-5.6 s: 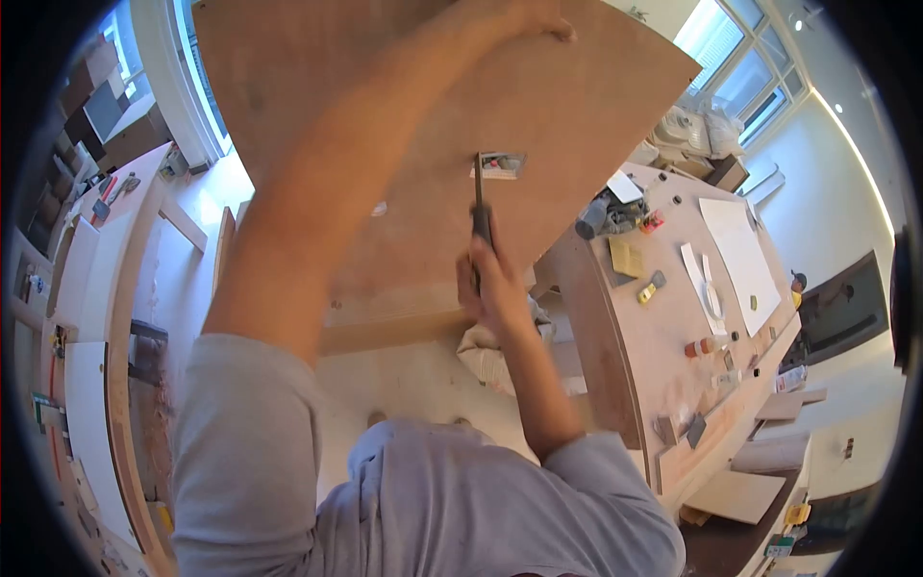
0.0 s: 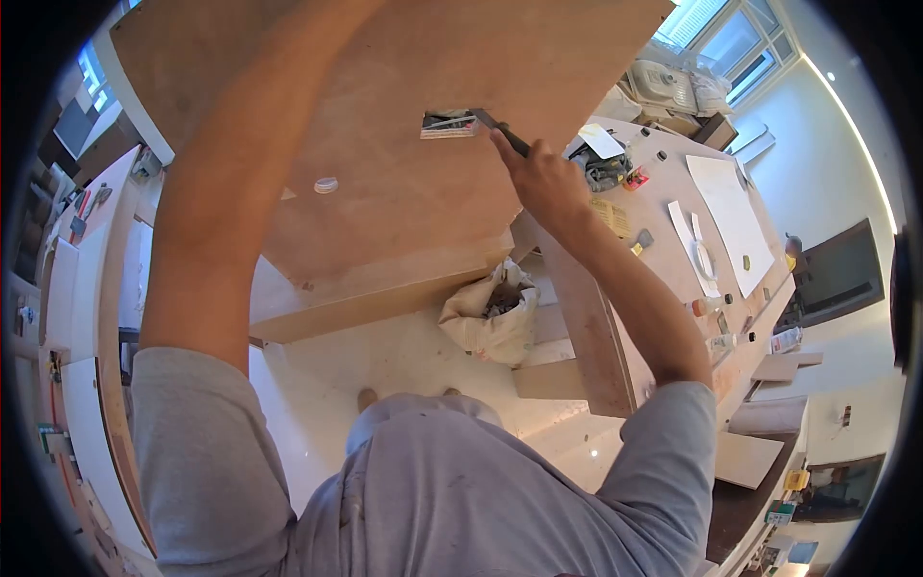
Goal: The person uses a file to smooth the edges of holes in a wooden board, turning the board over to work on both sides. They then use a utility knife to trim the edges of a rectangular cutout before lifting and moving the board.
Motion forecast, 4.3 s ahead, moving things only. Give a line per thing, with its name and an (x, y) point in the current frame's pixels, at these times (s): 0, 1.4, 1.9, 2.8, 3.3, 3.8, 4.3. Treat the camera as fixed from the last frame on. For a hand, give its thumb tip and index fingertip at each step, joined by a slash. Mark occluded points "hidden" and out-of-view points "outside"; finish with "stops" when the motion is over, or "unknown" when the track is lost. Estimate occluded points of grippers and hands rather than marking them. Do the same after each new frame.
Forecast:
metal file with black and yellow handle: hidden hidden hidden (489, 206) (524, 210) (507, 165) (500, 178)
large wooden board with rectangular cutout: hidden hidden hidden (383, 121) (406, 110) (420, 112) (419, 113)

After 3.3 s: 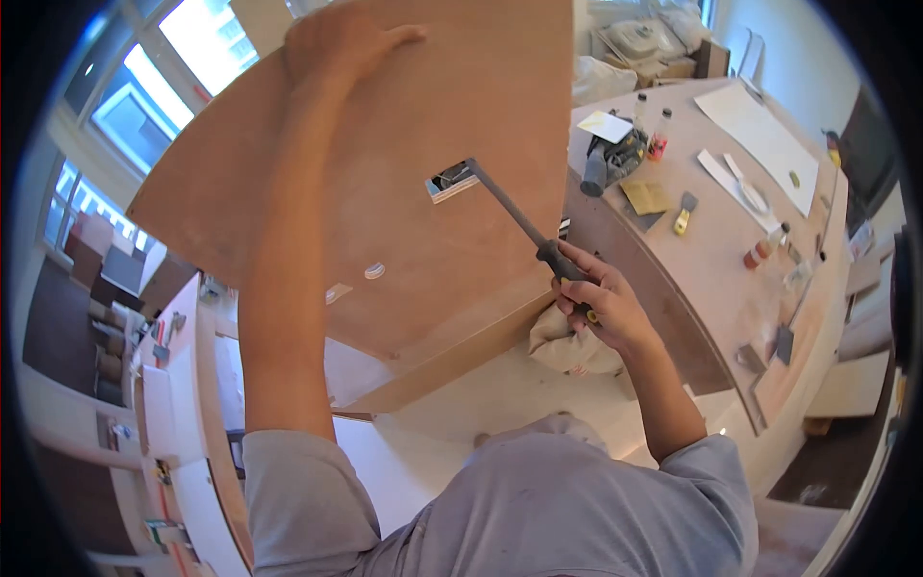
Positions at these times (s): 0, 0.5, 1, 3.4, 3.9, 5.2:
metal file with black and yellow handle: (534, 235) (508, 199) (509, 212) (517, 216) (506, 234) (509, 210)
large wooden board with rectangular cutout: (397, 195) (407, 193) (407, 193) (393, 212) (398, 209) (395, 217)
right hand: (558, 283)/(552, 245) (523, 230)/(522, 200) (532, 244)/(528, 218) (529, 228)/(525, 212) (518, 267)/(511, 260) (530, 229)/(520, 226)

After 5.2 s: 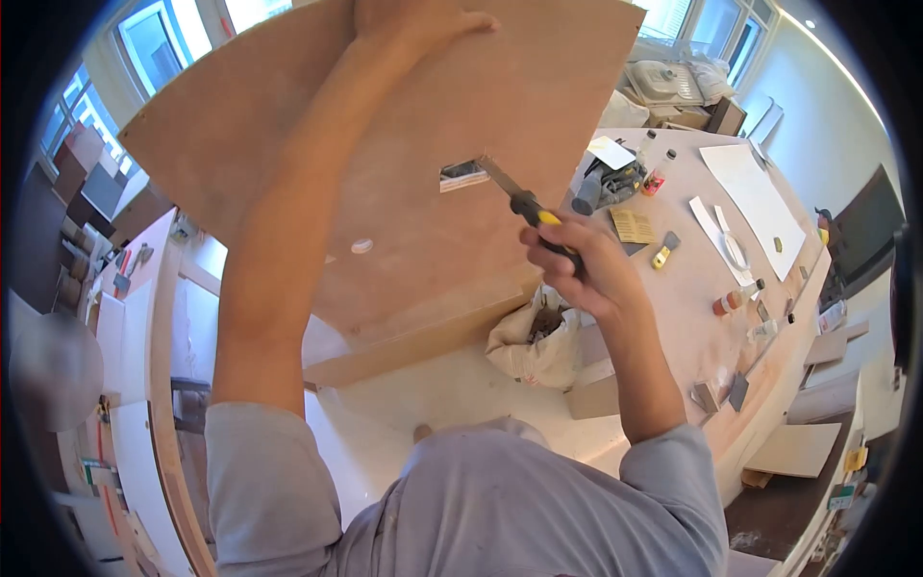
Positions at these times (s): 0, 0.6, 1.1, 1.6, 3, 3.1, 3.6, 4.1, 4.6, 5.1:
metal file with black and yellow handle: (521, 199) (495, 177) (450, 177) (468, 187) (517, 185) (489, 164) (462, 172) (462, 183) (500, 205) (516, 173)
right hand: (537, 221)/(527, 217) (512, 194)/(508, 194) (464, 188)/(457, 185) (480, 208)/(484, 208) (540, 201)/(523, 193) (510, 179)/(499, 177) (473, 180)/(466, 186) (476, 195)/(469, 197) (509, 220)/(491, 213) (532, 192)/(515, 186)

